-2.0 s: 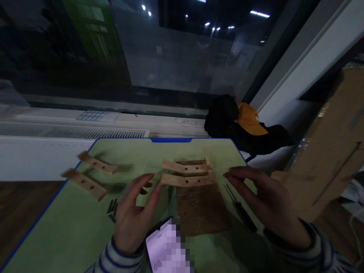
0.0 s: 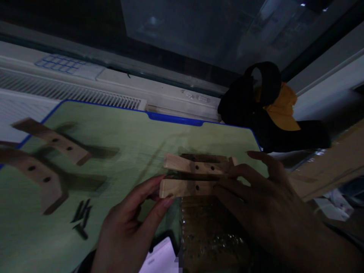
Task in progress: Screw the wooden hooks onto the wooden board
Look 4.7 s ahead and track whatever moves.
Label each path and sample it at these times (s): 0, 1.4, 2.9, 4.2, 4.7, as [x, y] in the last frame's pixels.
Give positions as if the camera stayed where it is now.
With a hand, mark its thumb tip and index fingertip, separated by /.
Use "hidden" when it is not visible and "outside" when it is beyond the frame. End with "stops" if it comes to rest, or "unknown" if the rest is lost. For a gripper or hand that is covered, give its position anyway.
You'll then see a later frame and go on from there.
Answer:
black-handled screwdriver: hidden hidden outside [267, 206] [261, 206]
curved wooden hook with two holes: [198, 188] [204, 189] [224, 210] [211, 194] [211, 194]
left hand: [167, 196]/[164, 182] [169, 195]/[162, 177] [216, 198]/[211, 185] [206, 191]/[200, 192] [203, 191]/[199, 191]
right hand: [229, 190]/[216, 194] [262, 209]/[247, 185] outside [270, 210]/[265, 186] [264, 209]/[258, 186]

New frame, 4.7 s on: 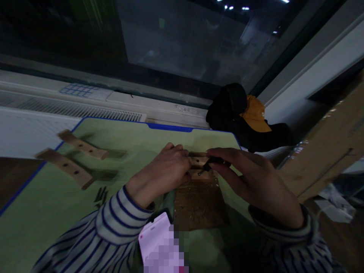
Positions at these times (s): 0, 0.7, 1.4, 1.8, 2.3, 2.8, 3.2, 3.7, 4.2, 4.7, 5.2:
left hand: [189, 174]/[187, 175] [190, 175]/[188, 174] [190, 176]/[187, 175] [203, 174]/[200, 170] [208, 169]/[206, 166] [207, 169]/[210, 169] [204, 169]/[202, 173] [207, 168]/[207, 170] [204, 169]/[203, 172] [204, 170]/[207, 173] [206, 169]/[206, 173]

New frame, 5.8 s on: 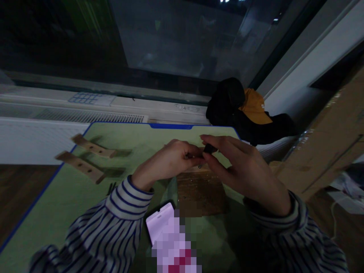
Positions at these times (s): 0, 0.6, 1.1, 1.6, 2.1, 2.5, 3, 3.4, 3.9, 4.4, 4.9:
right hand: [208, 159]/[200, 140] [208, 158]/[202, 144] [208, 158]/[201, 147] [209, 159]/[201, 146] [207, 159]/[203, 146] [208, 159]/[202, 149] [207, 161]/[199, 145] [206, 160]/[200, 148] [208, 161]/[199, 142] [207, 158]/[202, 144] [207, 158]/[202, 145]

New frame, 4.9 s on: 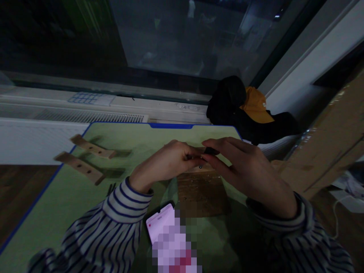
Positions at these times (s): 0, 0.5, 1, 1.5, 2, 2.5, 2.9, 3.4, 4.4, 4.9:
left hand: [202, 162]/[203, 165] [195, 169]/[191, 167] [195, 168]/[192, 167] [208, 164]/[203, 165] [203, 160]/[200, 164] [205, 160]/[202, 163] [205, 161]/[205, 162] [204, 161]/[201, 165] [195, 168]/[192, 166] [198, 167]/[195, 166]

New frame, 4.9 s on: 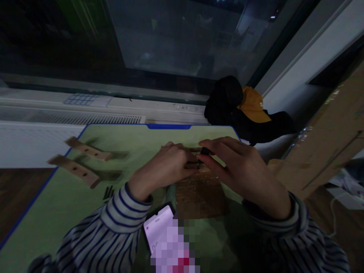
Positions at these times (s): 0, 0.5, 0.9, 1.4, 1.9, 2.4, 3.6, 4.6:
dark metal screw: [198, 166] [198, 167] [198, 167] [198, 167] [198, 168] [198, 168] [208, 181] [205, 174]
left hand: [196, 168]/[193, 166] [201, 160]/[197, 162] [201, 161]/[199, 166] [201, 162]/[198, 166] [201, 162]/[199, 164] [201, 162]/[195, 166] [208, 163]/[199, 165] [207, 162]/[204, 163]
right hand: [203, 160]/[199, 146] [203, 161]/[197, 144] [205, 158]/[199, 146] [204, 160]/[195, 148] [204, 159]/[199, 147] [207, 162]/[196, 148] [208, 161]/[200, 146] [204, 151]/[193, 138]

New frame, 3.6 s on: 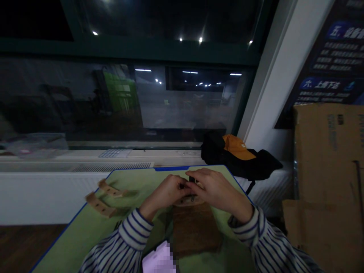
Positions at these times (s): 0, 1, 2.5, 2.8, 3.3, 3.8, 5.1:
dark metal screw: [192, 199] [189, 195] stops

